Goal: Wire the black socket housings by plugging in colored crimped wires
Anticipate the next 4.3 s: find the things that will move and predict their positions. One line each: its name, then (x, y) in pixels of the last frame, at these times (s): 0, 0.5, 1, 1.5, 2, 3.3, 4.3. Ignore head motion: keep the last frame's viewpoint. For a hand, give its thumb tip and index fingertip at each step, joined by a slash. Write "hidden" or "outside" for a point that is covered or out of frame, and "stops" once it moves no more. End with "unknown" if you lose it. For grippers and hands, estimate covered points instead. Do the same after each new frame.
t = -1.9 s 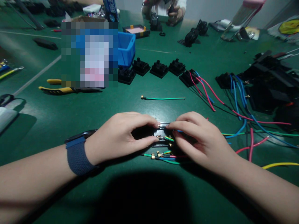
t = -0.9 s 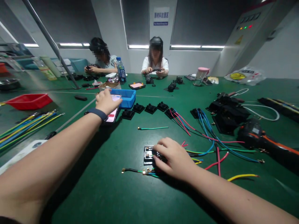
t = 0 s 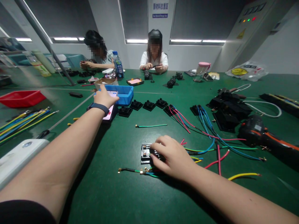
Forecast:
left hand: (119, 99)/(105, 87) (136, 123)/(137, 117) (137, 148)/(141, 144) (138, 153)/(143, 151) (138, 156)/(142, 155) (144, 154)/(145, 146) (143, 153)/(141, 151)

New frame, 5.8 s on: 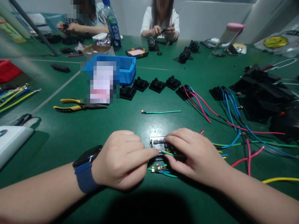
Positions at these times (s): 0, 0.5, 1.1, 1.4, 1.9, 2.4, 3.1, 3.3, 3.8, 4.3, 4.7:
left hand: (146, 157)/(160, 154) (146, 157)/(157, 155) (145, 157)/(155, 156) (147, 157)/(156, 155) (148, 157)/(157, 154) (151, 151)/(165, 147) (151, 151)/(165, 147) (151, 150)/(166, 145) (151, 152)/(165, 146) (151, 155)/(166, 152) (150, 157)/(165, 153)

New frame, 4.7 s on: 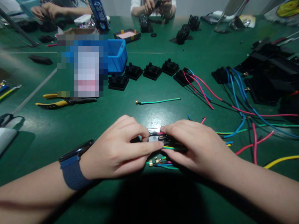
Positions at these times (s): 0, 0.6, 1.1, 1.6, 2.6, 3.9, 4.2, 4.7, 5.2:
left hand: (146, 151)/(162, 146) (147, 148)/(163, 144) (147, 143)/(163, 141) (147, 145)/(161, 137) (141, 142)/(155, 133) (143, 144)/(145, 146) (141, 155)/(144, 157) (141, 158)/(145, 158) (146, 157)/(150, 156)

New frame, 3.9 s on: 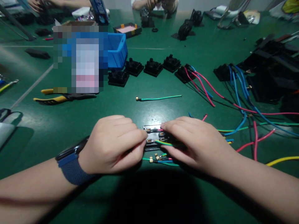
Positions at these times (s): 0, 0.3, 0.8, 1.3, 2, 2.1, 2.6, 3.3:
left hand: (144, 140)/(146, 142) (141, 150)/(144, 153) (141, 154)/(146, 154) (147, 153)/(150, 152) (150, 144)/(161, 135) (150, 144)/(161, 135) (148, 146)/(161, 140) (148, 146)/(162, 141)

